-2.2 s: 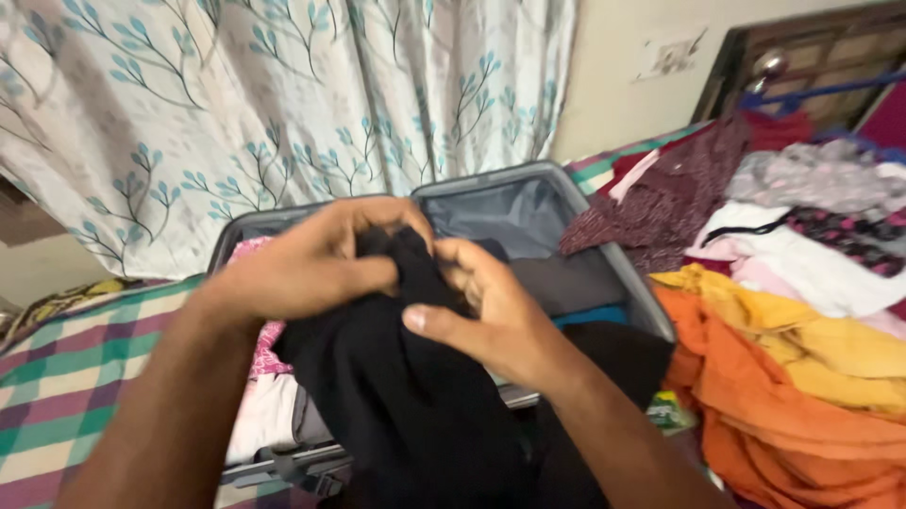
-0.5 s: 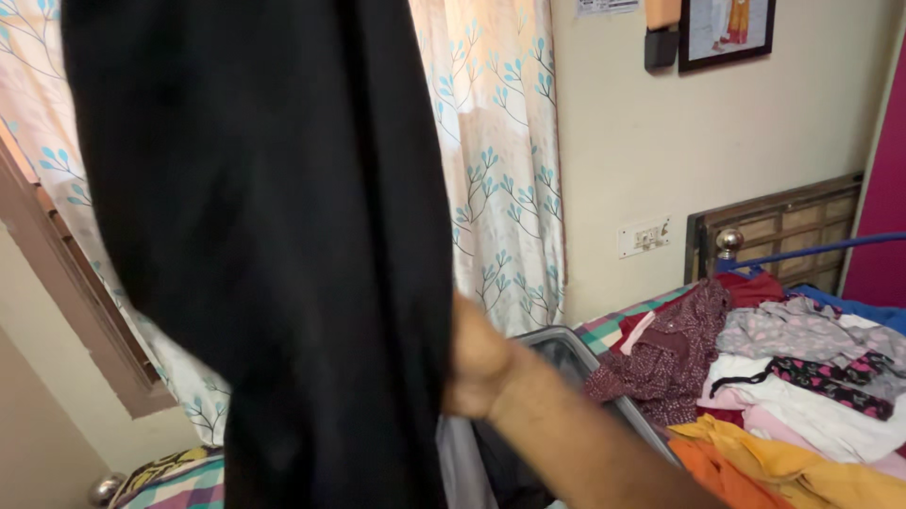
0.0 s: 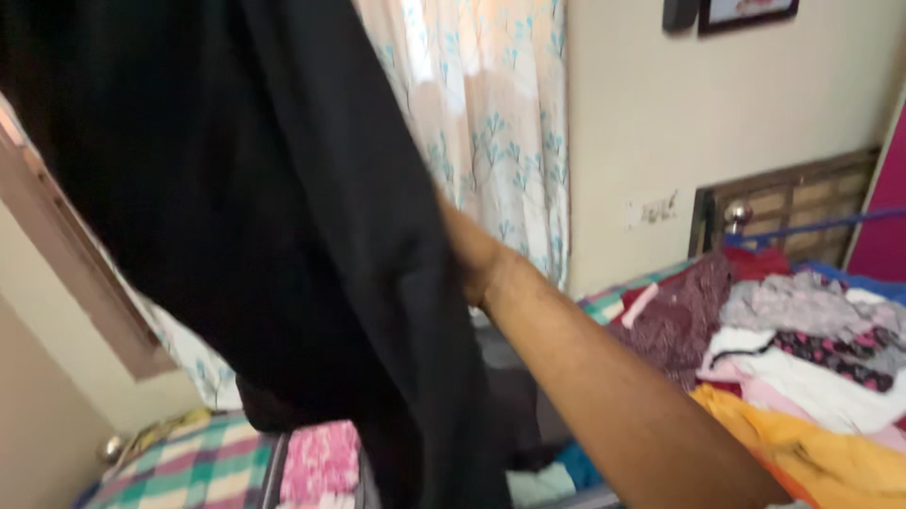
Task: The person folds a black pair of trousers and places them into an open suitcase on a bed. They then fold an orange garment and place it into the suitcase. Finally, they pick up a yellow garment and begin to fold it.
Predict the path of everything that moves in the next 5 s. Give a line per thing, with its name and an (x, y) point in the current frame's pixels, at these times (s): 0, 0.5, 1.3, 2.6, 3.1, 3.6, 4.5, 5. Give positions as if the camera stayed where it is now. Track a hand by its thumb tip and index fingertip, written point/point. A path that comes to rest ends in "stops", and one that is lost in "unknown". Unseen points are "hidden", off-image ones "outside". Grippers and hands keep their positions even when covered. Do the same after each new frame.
black trousers: (297, 240) (297, 314) (298, 414) (251, 376) (425, 256) (395, 314) (448, 490) (443, 488)
right hand: (431, 151)/(360, 200) (348, 350)/(365, 302) (357, 432)/(350, 374) outside/(346, 482) (608, 214)/(584, 216) (513, 184)/(523, 179) outside outside

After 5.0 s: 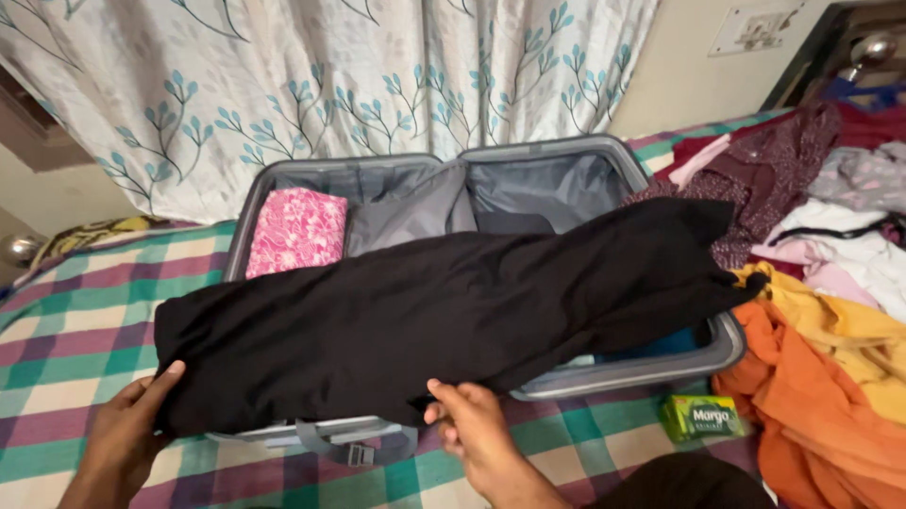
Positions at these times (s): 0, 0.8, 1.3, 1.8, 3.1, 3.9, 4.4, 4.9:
black trousers: (439, 318) (432, 321) (453, 296) (481, 297) (521, 296) (516, 295) (500, 300) (495, 300)
left hand: (174, 370)/(182, 381) (161, 371)/(108, 396) (410, 294)/(408, 269) (459, 324)/(428, 283) (434, 343)/(407, 300) (431, 337)/(404, 303) stops
right hand: (435, 384)/(445, 397) (439, 421)/(445, 439) (476, 335)/(466, 322) (582, 296)/(588, 297) (831, 280)/(810, 257) (831, 295)/(856, 290) (730, 256)/(734, 259) (805, 251)/(807, 252)

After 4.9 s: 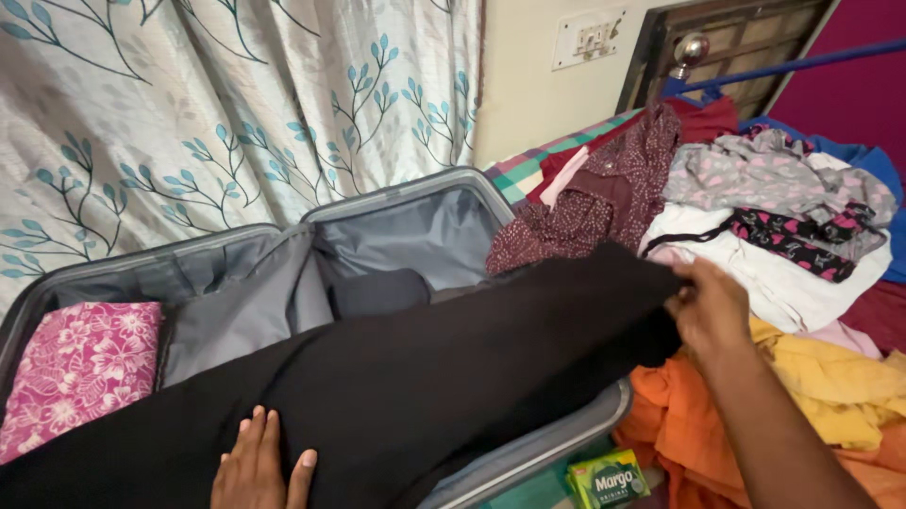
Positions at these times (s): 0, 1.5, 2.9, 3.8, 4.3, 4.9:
black trousers: (368, 396) (359, 390) (358, 410) (377, 416) (362, 407) (379, 404)
left hand: (309, 453)/(266, 414) (388, 493)/(399, 460) outside (444, 416)/(411, 359) stops
right hand: (683, 269)/(685, 270) (685, 320)/(685, 320) (672, 318)/(672, 320) (538, 326)/(556, 279) (625, 306)/(637, 299) (533, 325)/(554, 277)

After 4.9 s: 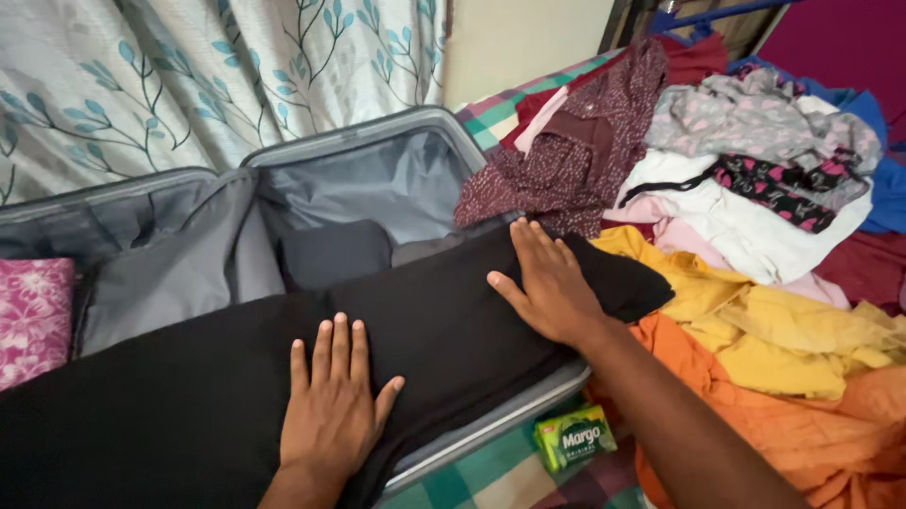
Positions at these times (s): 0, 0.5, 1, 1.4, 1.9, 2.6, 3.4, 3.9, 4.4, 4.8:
black trousers: (326, 368) (311, 372) (321, 376) (297, 374) (262, 394) (243, 418) (216, 440) (236, 425) (217, 436) (224, 440)
left hand: (398, 383)/(356, 320) (396, 382)/(354, 320) (400, 379)/(358, 318) (228, 378)/(182, 339) (104, 468)/(72, 401) outside outside (116, 430)/(103, 382) (185, 435)/(143, 391) (113, 478)/(103, 426)
right hand: (495, 279)/(519, 227) (577, 262)/(579, 252) (557, 249)/(574, 227) (576, 255)/(584, 255) (613, 248)/(644, 233) outside outside outside outside/(207, 488) (370, 429)/(376, 393)

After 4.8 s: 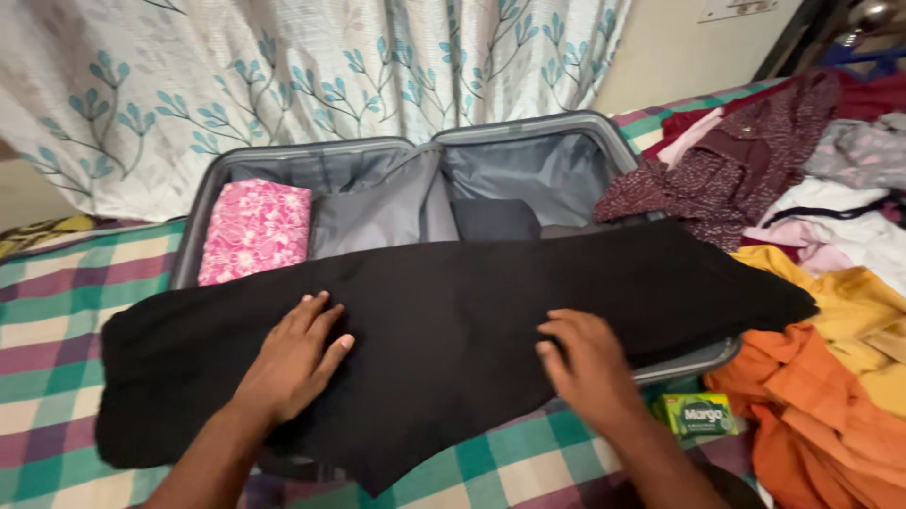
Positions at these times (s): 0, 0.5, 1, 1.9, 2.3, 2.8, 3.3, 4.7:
black trousers: (425, 332) (431, 331) (438, 335) (431, 321) (435, 319) (430, 315) (431, 313) (419, 319)
left hand: (346, 341)/(336, 306) (315, 386)/(340, 363) (362, 465)/(390, 402) (348, 341)/(329, 375) (354, 345)/(341, 360) (374, 324)/(336, 288) (370, 313)/(335, 279) (384, 330)/(357, 292)
right hand: (539, 347)/(543, 323) (413, 449)/(383, 407) (446, 435)/(424, 406) (541, 330)/(546, 324) (536, 312)/(556, 315) (432, 399)/(427, 344) (552, 303)/(556, 284) (712, 276)/(756, 276)

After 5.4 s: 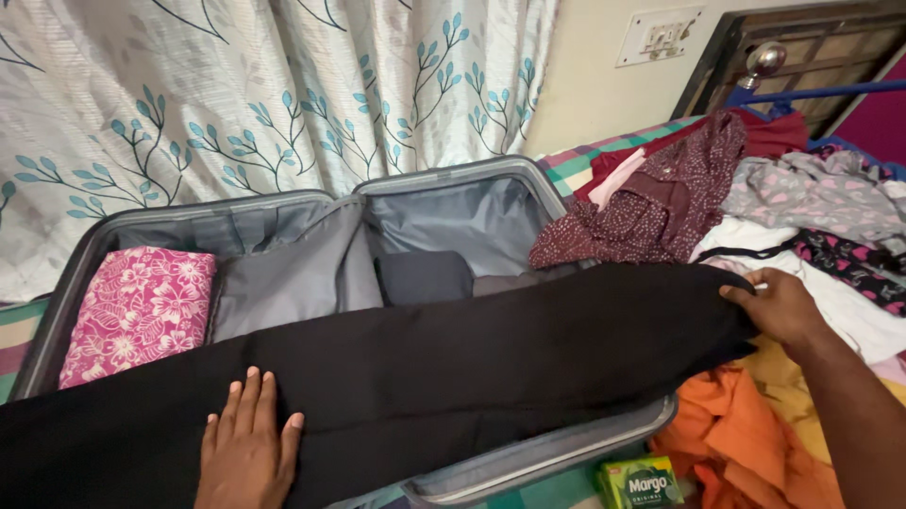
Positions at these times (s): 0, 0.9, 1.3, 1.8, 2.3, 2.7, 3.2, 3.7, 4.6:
black trousers: (347, 396) (340, 394) (339, 394) (219, 439) (214, 441) (215, 443) (229, 431) (202, 451) (216, 440)
left hand: (295, 416)/(264, 371) (298, 416)/(265, 368) (292, 408)/(267, 366) (148, 374)/(244, 378) (227, 377)/(204, 364) (69, 405)/(74, 400) (18, 432)/(37, 419) outside outside
right hand: (725, 293)/(740, 298) (705, 344)/(730, 354) (701, 287)/(695, 281) outside/(161, 424) (426, 455)/(443, 397) (426, 452)/(430, 405) (452, 401)/(454, 367) (421, 438)/(409, 397) (424, 441)/(412, 411)

